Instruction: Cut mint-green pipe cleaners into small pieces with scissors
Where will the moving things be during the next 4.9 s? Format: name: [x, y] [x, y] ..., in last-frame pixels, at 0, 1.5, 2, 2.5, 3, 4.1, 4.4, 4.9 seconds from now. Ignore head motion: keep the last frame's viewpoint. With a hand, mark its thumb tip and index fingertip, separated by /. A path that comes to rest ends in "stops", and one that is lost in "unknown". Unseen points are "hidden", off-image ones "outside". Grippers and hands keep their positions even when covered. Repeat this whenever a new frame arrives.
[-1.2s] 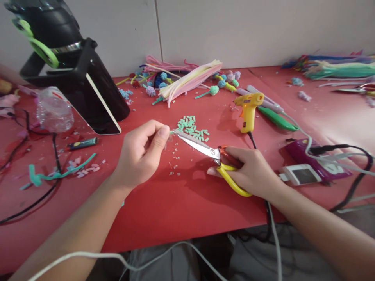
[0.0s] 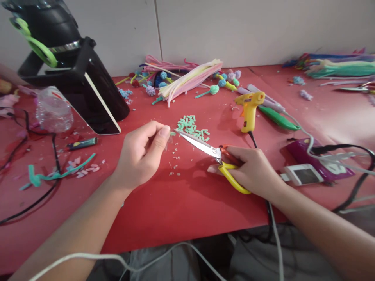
yellow-handled scissors: [217, 154] [217, 154] [217, 153] [216, 154] [219, 152] [238, 145] [240, 148] [241, 149]
short mint-green pipe cleaner piece: [172, 133] [172, 134] [172, 133] [172, 132] [142, 143] hidden hidden hidden
left hand: [132, 123]/[126, 143] [129, 122]/[124, 143] [128, 123]/[125, 141] [129, 122]/[128, 140] [103, 132]/[85, 142] [137, 125]/[138, 126] [137, 124]/[139, 124] [134, 124]/[136, 124]
right hand: [166, 163]/[202, 162] [168, 165]/[202, 161] [167, 163]/[200, 162] [167, 163]/[200, 162] [166, 163]/[201, 160] [169, 149]/[200, 152] [170, 151]/[199, 152] [171, 153]/[197, 153]

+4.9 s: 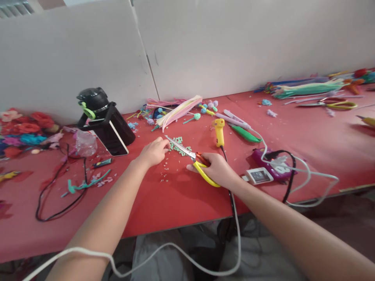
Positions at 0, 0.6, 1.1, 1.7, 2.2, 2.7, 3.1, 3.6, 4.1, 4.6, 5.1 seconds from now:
yellow-handled scissors: [194, 157] [204, 156] [205, 169] [206, 180] [213, 174] [210, 177] [212, 171] [210, 176] [216, 176] [215, 188] [212, 192]
short mint-green pipe cleaner piece: hidden [168, 163] [187, 183] [191, 187] [189, 186] [194, 190] [195, 187] [194, 189] [189, 189] [174, 178] [169, 180]
left hand: [129, 144]/[130, 144] [120, 160]/[120, 162] [134, 179]/[134, 181] [138, 180]/[137, 182] [139, 182]/[139, 181] [143, 183]/[142, 183] [144, 182]/[142, 180] [143, 182]/[142, 183] [136, 181]/[135, 188] [119, 173]/[119, 184] [117, 176]/[115, 188]
right hand: [147, 162]/[169, 162] [146, 164]/[162, 164] [130, 190]/[146, 180] [132, 196]/[152, 183] [142, 190]/[160, 178] [137, 190]/[156, 180] [141, 182]/[159, 175] [138, 186]/[157, 180] [147, 177]/[162, 177] [154, 198]/[179, 186] [154, 202]/[180, 188]

